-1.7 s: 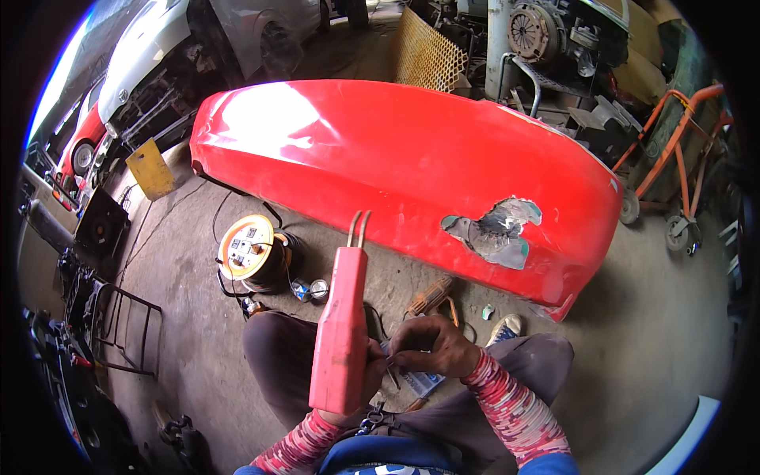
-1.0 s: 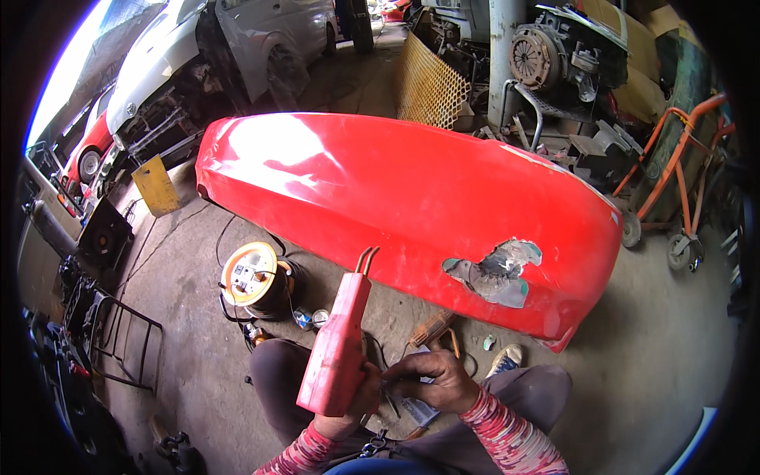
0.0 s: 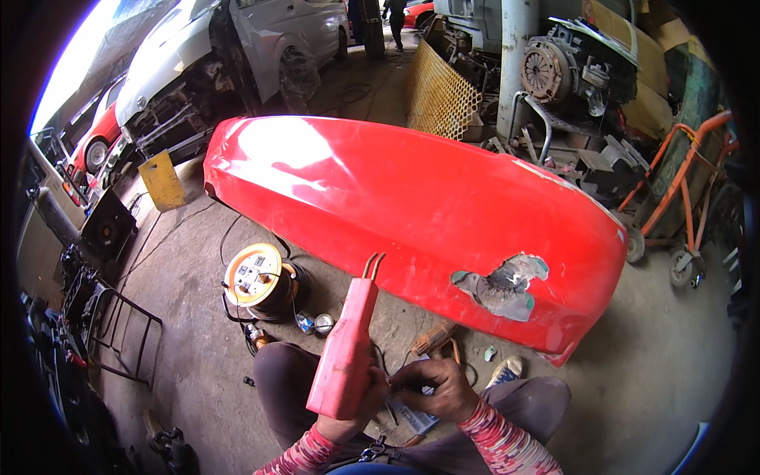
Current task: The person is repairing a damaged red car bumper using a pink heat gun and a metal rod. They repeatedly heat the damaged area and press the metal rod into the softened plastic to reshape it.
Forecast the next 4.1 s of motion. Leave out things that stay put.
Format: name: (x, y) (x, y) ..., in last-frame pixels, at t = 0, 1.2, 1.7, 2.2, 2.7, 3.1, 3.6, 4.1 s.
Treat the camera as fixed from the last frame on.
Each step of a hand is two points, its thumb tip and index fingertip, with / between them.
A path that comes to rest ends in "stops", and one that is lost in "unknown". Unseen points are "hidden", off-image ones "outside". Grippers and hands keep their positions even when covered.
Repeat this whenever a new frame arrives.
pink hot stapler gun: (346, 349) (338, 401) (338, 400) (334, 401) (366, 395) (365, 390) (371, 403) (388, 401)
small metal staple: (391, 387) (481, 353) (476, 350) (471, 352) (471, 324) (476, 321) (467, 326) (477, 320)
left hand: (386, 386)/(376, 374) (355, 416)/(354, 409) (354, 419)/(353, 407) (351, 415)/(349, 399) (378, 413)/(374, 389) (379, 413)/(374, 394) (385, 423)/(380, 397) (400, 422)/(392, 391)
right hand: (398, 397)/(391, 384) (492, 357)/(480, 337) (483, 353)/(476, 335) (482, 352)/(473, 344) (485, 325)/(468, 314) (488, 320)/(473, 311) (480, 326)/(465, 319) (489, 319)/(476, 316)

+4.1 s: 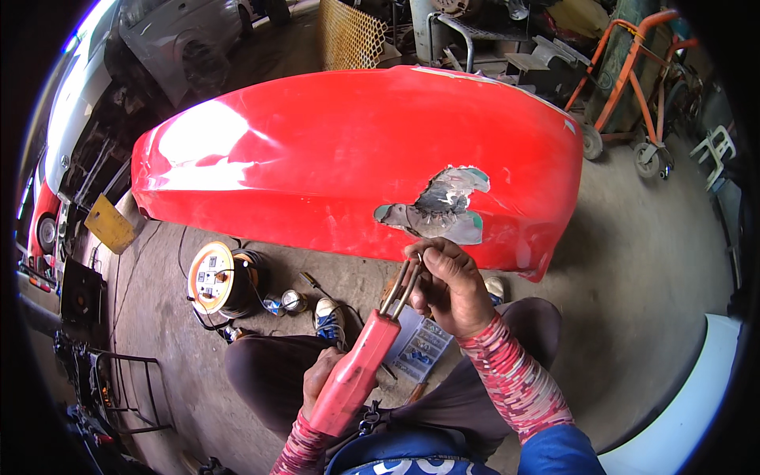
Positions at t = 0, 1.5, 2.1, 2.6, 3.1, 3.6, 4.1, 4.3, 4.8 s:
pink hot stapler gun: (357, 369) (374, 335) (376, 341) (387, 322) (397, 322) (396, 319) (408, 318) (408, 319) (422, 317)
small metal staple: (417, 258) (411, 232) (417, 230) (416, 222) (428, 217) (420, 218) (425, 214) (422, 214) hidden
left hand: (379, 388)/(357, 358) (363, 342)/(357, 321) (407, 357)/(395, 339) (422, 350)/(415, 339) (431, 346)/(421, 332) (431, 347)/(414, 317) (451, 360)/(419, 315) (448, 350)/(426, 305) (426, 315)/(435, 292)
right hand: (430, 254)/(414, 254) (424, 244)/(410, 235) (435, 229)/(414, 233) (428, 230)/(417, 222) (431, 245)/(428, 230) (377, 322)/(395, 293) (386, 304)/(404, 281) (391, 300)/(409, 290) (407, 297)/(413, 287)

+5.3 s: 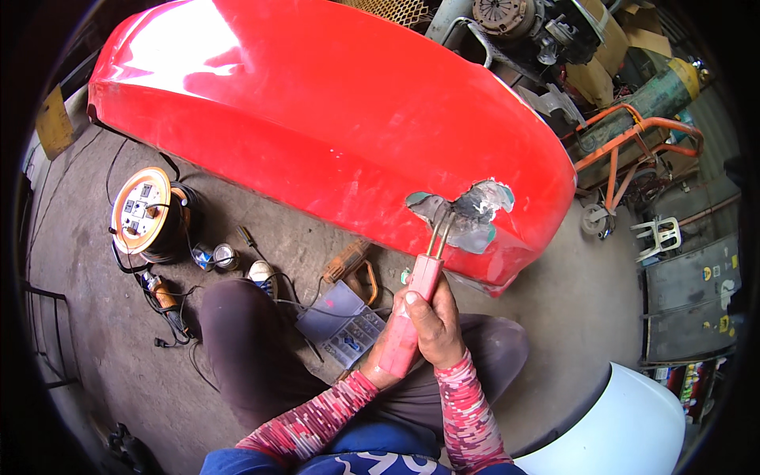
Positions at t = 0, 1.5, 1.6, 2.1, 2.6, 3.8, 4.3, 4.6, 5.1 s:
pink hot stapler gun: (410, 312) (406, 313) (406, 314) (405, 312) (400, 311) stops
left hand: (415, 310)/(422, 293) (416, 333)/(413, 298) (417, 334)/(415, 299) (410, 302)/(421, 287) (407, 306)/(415, 290) (413, 308)/(409, 285) (412, 307)/(411, 285) (412, 308)/(410, 284) (407, 304)/(408, 284)
right hand: (411, 294)/(413, 273) (408, 292)/(408, 275) (408, 293)/(410, 276) (402, 292)/(409, 271) (399, 295)/(407, 275) stops

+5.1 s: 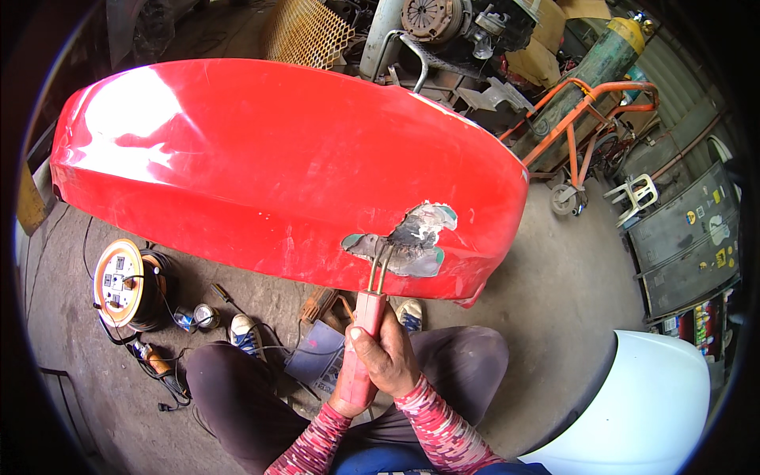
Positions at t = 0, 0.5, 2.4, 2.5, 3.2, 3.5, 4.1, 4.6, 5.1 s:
left hand: (373, 338)/(373, 317) (374, 339)/(373, 319) (381, 349)/(373, 322) stops

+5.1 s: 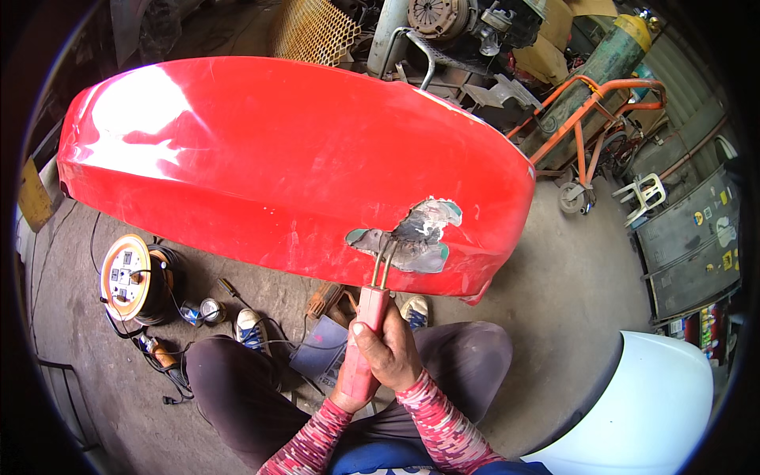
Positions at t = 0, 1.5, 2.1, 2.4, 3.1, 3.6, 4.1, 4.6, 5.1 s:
pink hot stapler gun: (363, 341) (364, 341) (363, 343) (362, 345) (363, 345) (349, 360) (112, 343) (113, 337) (103, 335)
left hand: (387, 346)/(377, 318) (378, 338)/(377, 316) (378, 336)/(378, 316) (377, 338)/(378, 316) (378, 350)/(374, 318) (368, 369)/(355, 336) (149, 353)/(138, 320) (124, 353)/(127, 330) (117, 360)/(118, 333)
right hand: (357, 325)/(363, 308) (355, 328)/(364, 308) (355, 329)/(365, 304) (355, 330)/(366, 305) (355, 330)/(364, 304) (349, 353)/(350, 324) (372, 310)/(369, 311) (369, 352)/(369, 356) (368, 363)/(371, 366)

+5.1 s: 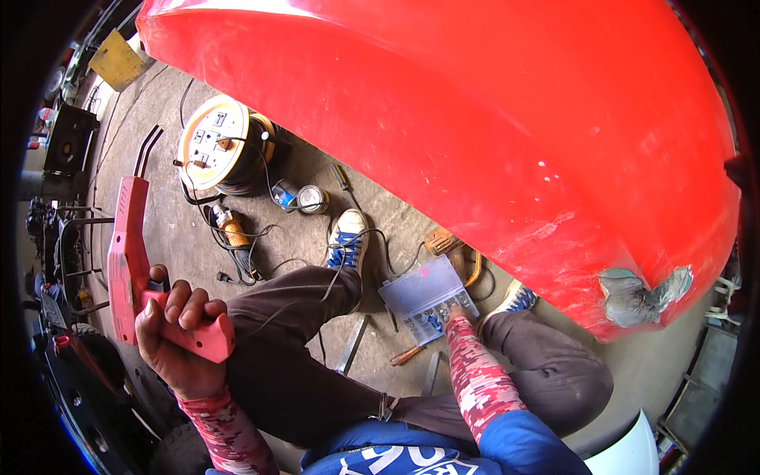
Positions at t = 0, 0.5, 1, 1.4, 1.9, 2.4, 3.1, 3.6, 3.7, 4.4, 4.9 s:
pink hot stapler gun: (133, 267) (130, 271) (145, 259) (166, 259) (165, 264) (184, 380) (246, 346) (237, 335) (241, 338) (280, 333) (287, 338)
small metal staple: hidden hidden hidden hidden hidden (399, 338) (331, 367) (340, 378) (344, 377) (368, 377) (374, 364)
left hand: (150, 307)/(158, 261) (145, 305)/(155, 265) (153, 290)/(168, 249) (174, 287)/(192, 241) (183, 284)/(198, 243) (267, 395)/(245, 353) (331, 370)/(299, 336) (322, 370)/(294, 327) (328, 376)/(300, 331) (360, 396)/(340, 350) (369, 394)/(353, 362)
right hand: (448, 304)/(449, 307) (449, 302)/(449, 306) (458, 306)/(454, 311) (460, 310)/(457, 310) (459, 307)/(457, 308) (408, 354)/(407, 332) (354, 383)/(354, 353) (352, 391)/(353, 374) (352, 387)/(356, 370) (373, 388)/(377, 372) (379, 377)/(382, 356)

